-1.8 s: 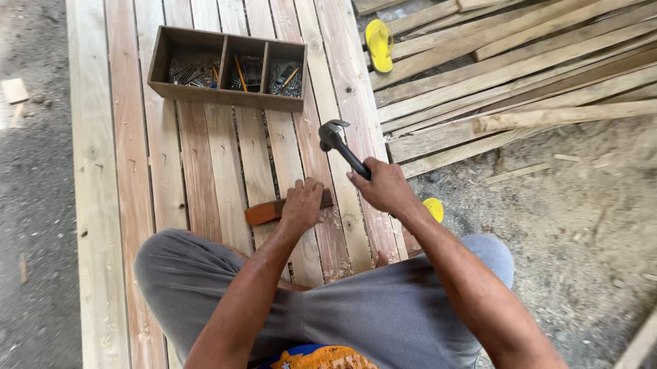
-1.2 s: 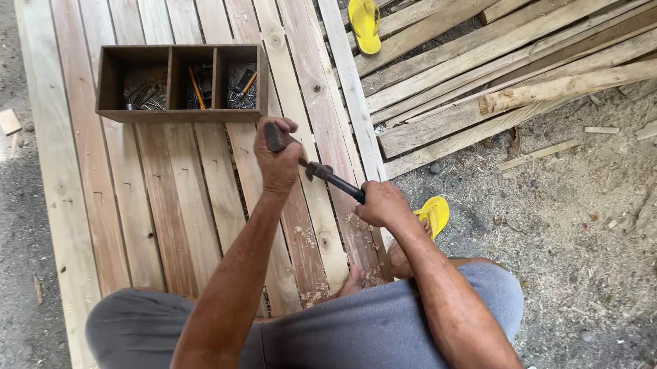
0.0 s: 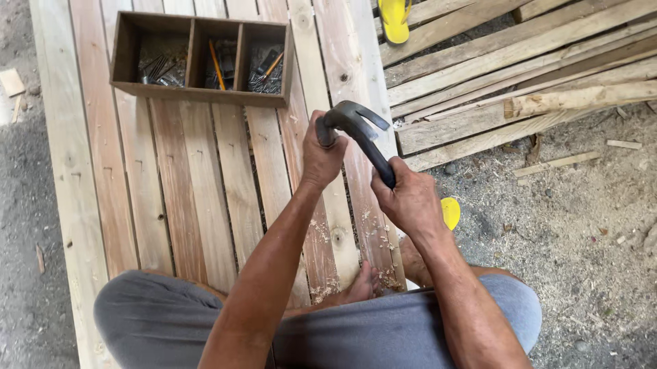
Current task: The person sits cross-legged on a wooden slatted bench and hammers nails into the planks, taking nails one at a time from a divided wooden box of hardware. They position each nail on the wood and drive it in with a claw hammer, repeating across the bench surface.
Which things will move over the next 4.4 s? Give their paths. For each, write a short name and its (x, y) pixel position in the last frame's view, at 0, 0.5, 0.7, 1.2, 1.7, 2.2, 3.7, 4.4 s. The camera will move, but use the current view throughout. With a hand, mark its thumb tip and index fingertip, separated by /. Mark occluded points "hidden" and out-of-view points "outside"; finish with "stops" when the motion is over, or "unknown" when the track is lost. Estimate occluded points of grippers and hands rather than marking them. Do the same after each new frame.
black-handled claw hammer: (364, 141) (391, 120) (371, 144) (370, 145) (367, 144) (356, 130) (367, 133) (346, 141)
reddish-brown wooden block: (326, 139) (320, 143) (322, 142) (327, 148) (346, 179) (299, 165) (298, 156) (304, 160)
left hand: (342, 140)/(339, 126) (338, 148)/(331, 133) (341, 148)/(334, 134) (344, 149)/(337, 137) (355, 179)/(353, 166) (309, 166)/(300, 155) (314, 159)/(310, 145) (321, 162)/(314, 147)
right hand: (376, 171)/(389, 176) (390, 157)/(400, 165) (374, 159)/(384, 160) (370, 163)/(384, 164) (369, 169)/(383, 172) (355, 156)/(372, 165) (357, 155)/(363, 162) (350, 166)/(360, 172)

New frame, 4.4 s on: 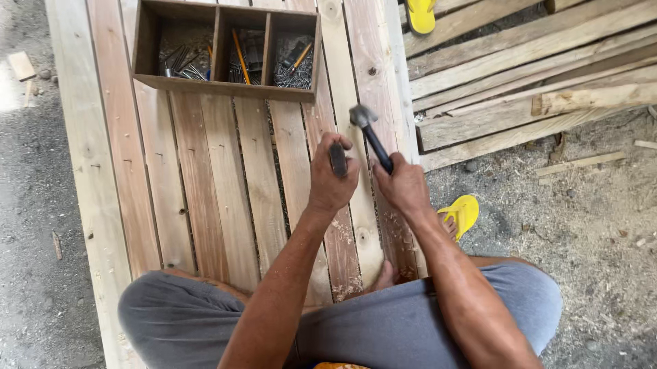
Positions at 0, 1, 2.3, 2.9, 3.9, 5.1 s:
black-handled claw hammer: (372, 137) (379, 134) (350, 136) (345, 140) (368, 171) (358, 175)
reddish-brown wooden block: (338, 160) (335, 169) (325, 179) (308, 198) (308, 157) (315, 173)
left hand: (351, 161)/(346, 145) (349, 165)/(344, 150) (341, 173)/(334, 159) (327, 191)/(321, 181) (318, 158)/(313, 133) (330, 165)/(317, 150)
right hand: (376, 163)/(385, 170) (382, 167)/(394, 176) (359, 160)/(371, 162) (353, 162)/(368, 169) (374, 200)/(380, 197) (360, 200)/(369, 193)

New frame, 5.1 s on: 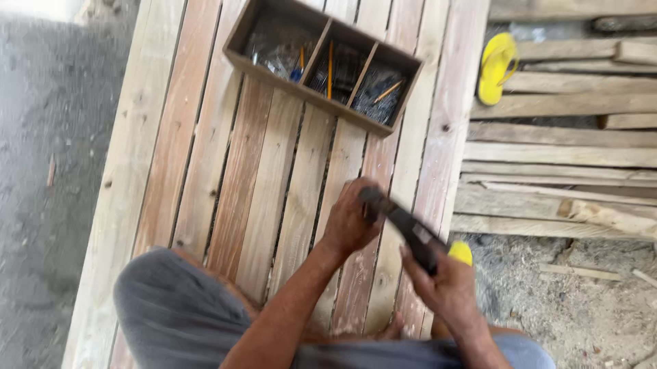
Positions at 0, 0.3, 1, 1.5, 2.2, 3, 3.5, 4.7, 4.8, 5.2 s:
black-handled claw hammer: (408, 228) (413, 179) (374, 174) (375, 174) (336, 194) (173, 151) (151, 100) (140, 70) (142, 109) (129, 110)
reddish-brown wooden block: (369, 211) (369, 209) (372, 210) (373, 237) (161, 182) (153, 146) (120, 173) (127, 119) (128, 124) (119, 122)
left hand: (385, 208)/(382, 191) (377, 211)/(376, 191) (380, 207)/(375, 189) (386, 228)/(382, 224) (187, 169)/(168, 166) (162, 140)/(156, 118) (134, 169)/(130, 153) (145, 135)/(141, 119) (142, 128)/(139, 116) (135, 126)/(133, 112)
right hand: (403, 253)/(411, 248) (407, 203)/(411, 200) (380, 198)/(393, 200) (382, 200)/(388, 199) (334, 221)/(350, 229) (186, 185)/(204, 183) (153, 139)/(160, 132) (140, 119)/(167, 129) (168, 144)/(187, 148) (149, 141)/(173, 141)

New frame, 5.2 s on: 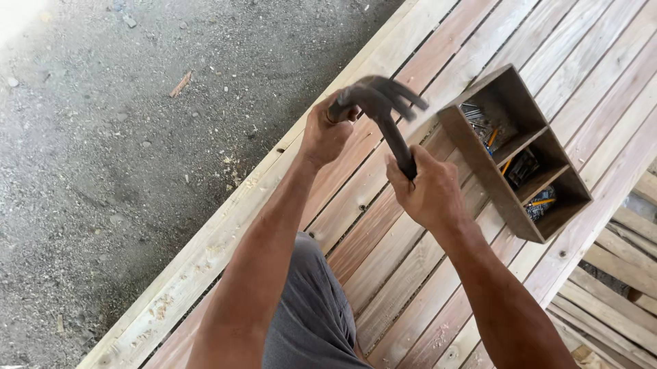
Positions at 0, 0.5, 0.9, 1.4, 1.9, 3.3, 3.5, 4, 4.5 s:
black-handled claw hammer: (386, 123) (388, 154) (386, 156) (371, 155) (401, 230) (493, 200) (536, 205) (438, 170) (393, 240)
reddish-brown wooden block: (338, 112) (341, 113) (344, 116) (352, 126) (357, 145) (366, 156) (364, 158) (364, 159) (393, 185)
left hand: (347, 122)/(357, 111) (346, 131)/(355, 122) (349, 134)/(358, 123) (357, 134)/(364, 127) (373, 154)/(379, 146) (370, 169)/(377, 162) (369, 170)/(376, 163) (368, 172)/(376, 165) (398, 198)/(410, 188)
right hand: (386, 158)/(402, 168) (387, 177)/(393, 185) (384, 178)/(389, 185) (372, 184)/(378, 189) (398, 257)/(407, 260) (463, 240)/(464, 249) (474, 223)/(464, 228) (412, 193)/(414, 202) (392, 266)/(399, 269)

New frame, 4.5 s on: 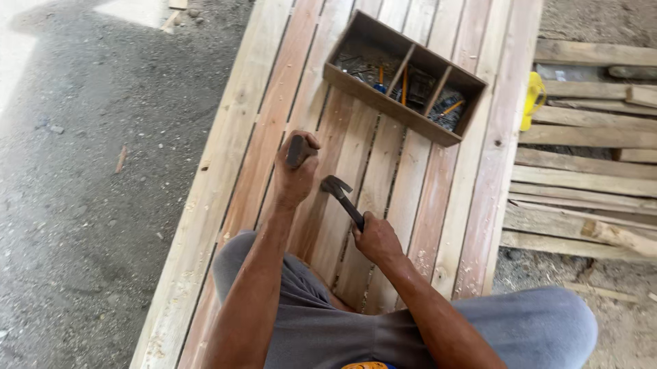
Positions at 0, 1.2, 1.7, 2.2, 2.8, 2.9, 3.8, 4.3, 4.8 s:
black-handled claw hammer: (346, 203) (409, 180) (438, 180) (399, 194) (401, 205) (394, 199) (433, 168) (399, 176) (412, 189)
reddish-brown wooden block: (298, 152) (326, 164) (358, 165) (362, 173) (350, 180) (352, 182) (360, 179) (359, 177) (318, 193)
left hand: (310, 160)/(312, 147) (338, 172)/(341, 161) (367, 177)/(371, 166) (379, 176)/(378, 164) (357, 170)/(361, 163) (372, 178)/(368, 169) (367, 185)/(371, 170) (366, 183)/(372, 168) (336, 194)/(335, 178)
right hand: (353, 225)/(363, 226) (407, 212)/(414, 198) (427, 216)/(432, 218) (406, 216)/(419, 216) (419, 230)/(425, 226) (410, 224)/(420, 222) (424, 184)/(426, 180) (405, 198)/(414, 201) (413, 210)/(421, 216)

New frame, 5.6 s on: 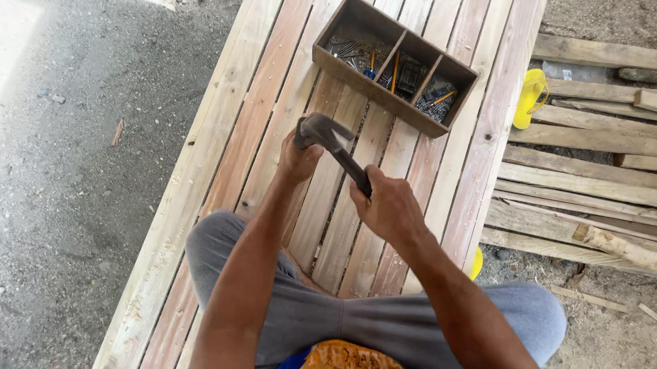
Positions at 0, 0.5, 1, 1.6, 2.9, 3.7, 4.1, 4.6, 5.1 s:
black-handled claw hammer: (340, 153) (339, 176) (340, 180) (342, 181) (388, 108) (344, 138) (340, 143) (424, 181) (429, 165)
reddish-brown wooden block: (302, 136) (313, 147) (321, 151) (318, 154) (320, 157) (321, 164) (320, 151) (319, 114) (383, 122)
left hand: (321, 148)/(328, 133) (316, 138)/(325, 134) (331, 158)/(330, 144) (327, 161)/(329, 142) (324, 161)/(328, 145) (327, 159)/(329, 143) (325, 158)/(329, 142) (336, 116)/(335, 113) (399, 126)/(403, 102)
right hand: (352, 185)/(366, 188) (362, 210)/(368, 196) (358, 209)/(368, 205) (355, 210)/(361, 205) (376, 147)/(384, 151) (346, 154)/(355, 158) (346, 165)/(357, 165) (414, 208)/(424, 228) (421, 187)/(428, 204)

